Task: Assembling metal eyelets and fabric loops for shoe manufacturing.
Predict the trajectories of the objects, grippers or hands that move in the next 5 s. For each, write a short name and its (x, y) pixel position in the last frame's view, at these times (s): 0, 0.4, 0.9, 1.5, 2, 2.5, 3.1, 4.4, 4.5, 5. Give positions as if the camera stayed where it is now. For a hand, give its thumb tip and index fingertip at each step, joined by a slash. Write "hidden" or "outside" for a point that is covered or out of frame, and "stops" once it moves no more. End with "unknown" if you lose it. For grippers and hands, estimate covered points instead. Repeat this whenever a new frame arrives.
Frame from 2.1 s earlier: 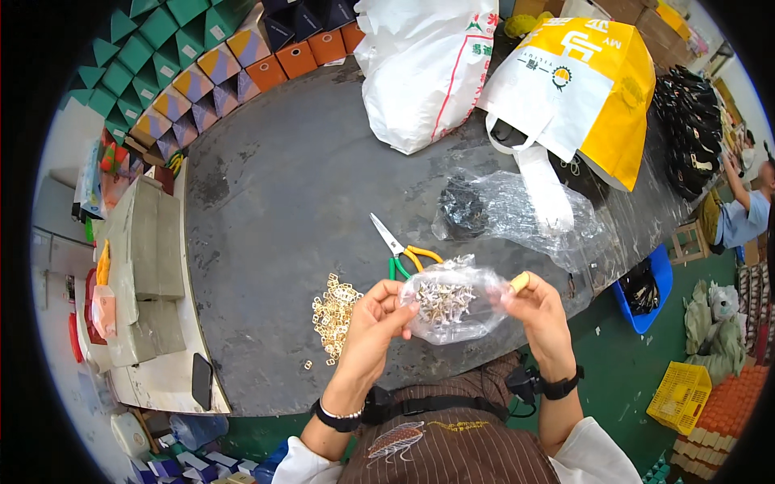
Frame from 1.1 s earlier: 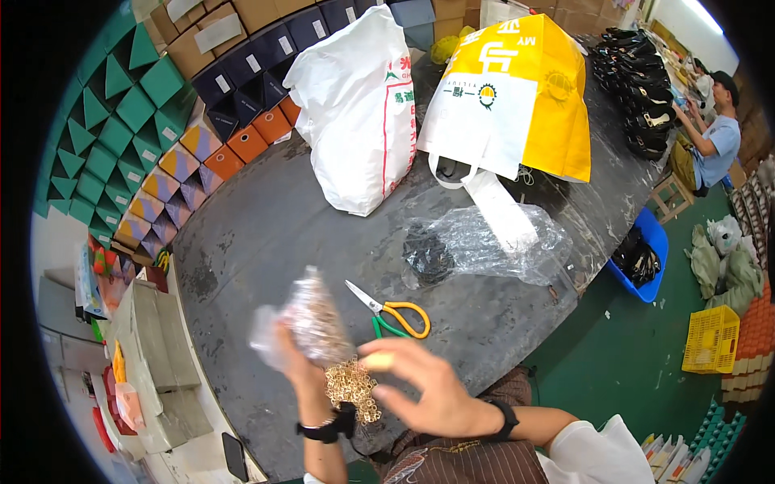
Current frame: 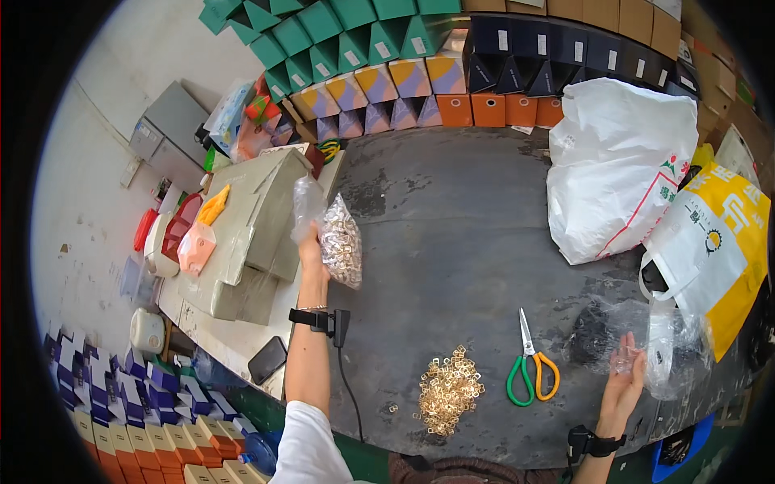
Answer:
small clear bag of metal buckles: (335, 240) (336, 261) (332, 269) stops
large clear plastic bag: (639, 342) (627, 328) (510, 305) (463, 318) (448, 315) (418, 314) (420, 310) (335, 392) stops
scissors with green and yellow handles: (529, 352) (529, 352) (527, 359) (586, 351) stops
bunch of black fabric strips: (593, 334) (557, 360) (459, 358) (416, 334) (473, 325) (449, 332) (469, 334) (460, 330) stops
left hand: (313, 221)/(323, 217) (344, 270)/(324, 267) (431, 333)/(456, 324) (399, 309)/(409, 310) (390, 289)/(396, 296) (391, 265)/(395, 273) (378, 251)/(378, 265) (304, 325)/(296, 316) (335, 334)/(330, 324) (441, 350)/(434, 342)
right hand: (645, 355)/(636, 349) (624, 358)/(615, 349) (529, 365)/(536, 344) (585, 377)/(597, 362) (588, 382)/(602, 366) (587, 383)/(600, 367) (586, 384)/(600, 366) (477, 385)/(477, 378) (474, 382)/(476, 376) (472, 364)/(471, 358)

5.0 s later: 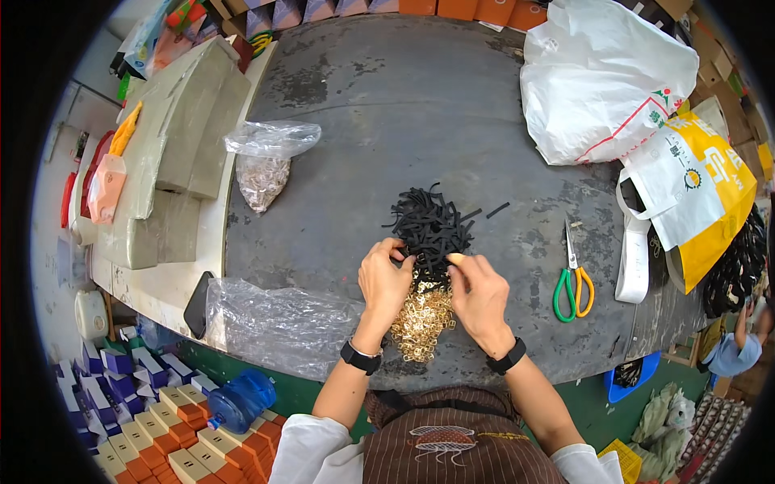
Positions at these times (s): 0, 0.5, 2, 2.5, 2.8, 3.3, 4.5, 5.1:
short black fabric strip: hidden (395, 257) (500, 357) (521, 379) (518, 387) (494, 353) hidden (486, 301)
short black fabric strip: hidden hidden hidden hidden hidden hidden (446, 300) (475, 328)
small gold metal buckle: hidden hidden (526, 364) (559, 388) (559, 388) (518, 358) (454, 298) (497, 323)
left hand: (408, 257)/(400, 248) (407, 258)/(403, 255) (506, 372)/(511, 364) (529, 400)/(539, 390) (534, 413)/(550, 386) (498, 367)/(500, 358) (443, 302)/(451, 296) (488, 328)/(487, 316)
right hand: (452, 273)/(451, 266) (456, 261)/(454, 247) (518, 374)/(517, 356) (553, 399)/(546, 388) (561, 392)/(550, 383) (527, 354)/(514, 349) (467, 299)/(463, 294) (507, 332)/(504, 316)

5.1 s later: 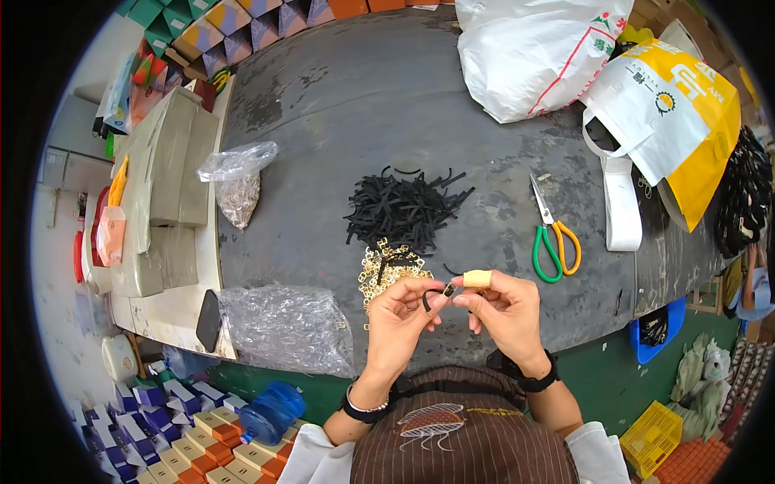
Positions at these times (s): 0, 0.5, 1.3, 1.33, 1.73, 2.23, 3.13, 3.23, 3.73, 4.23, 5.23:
large clear plastic bag: (286, 327) (286, 327) (286, 327) (286, 327) (286, 327) (286, 327) (286, 327) (286, 327) (271, 334) (453, 272) (596, 229)
short black fabric strip: (429, 296) (471, 311) (471, 322) (471, 322) (475, 328) (481, 329) (539, 346) (549, 348) (498, 355) hidden hidden
small gold metal buckle: (449, 289) (475, 308) (476, 314) (476, 314) (482, 318) (484, 322) (539, 331) (549, 332) (502, 340) hidden hidden
left hand: (441, 296)/(440, 284) (462, 317)/(469, 303) (466, 330)/(470, 316) (468, 332)/(471, 315) (478, 340)/(475, 316) (474, 340)/(476, 326) (350, 335)/(316, 302) (351, 337)/(313, 303) (317, 328)/(303, 308) (508, 380)/(539, 350) outside
right hand: (461, 296)/(457, 281) (482, 305)/(478, 302) (485, 311)/(482, 306) (484, 311)/(482, 306) (489, 310)/(484, 307) (488, 316)/(480, 312) (532, 331)/(534, 337) (543, 334)/(544, 339) (495, 341)/(491, 344) (442, 308)/(449, 268) (625, 275)/(631, 264)

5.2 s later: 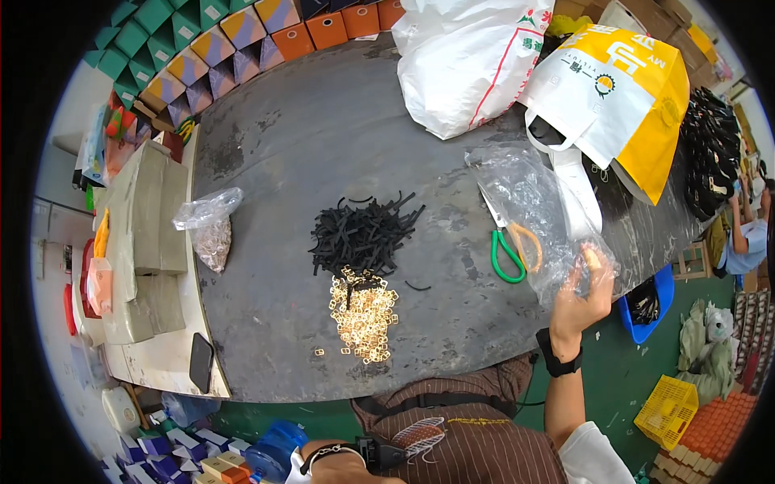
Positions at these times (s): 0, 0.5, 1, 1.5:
large clear plastic bag: (541, 221) (492, 226) (472, 288) (465, 316)
left hand: outside (502, 276)/(479, 234) (433, 292)/(450, 277) (419, 317)/(441, 277)
right hand: (584, 260)/(587, 248) (520, 263)/(516, 258) (516, 321)/(511, 306) (521, 301)/(502, 295)

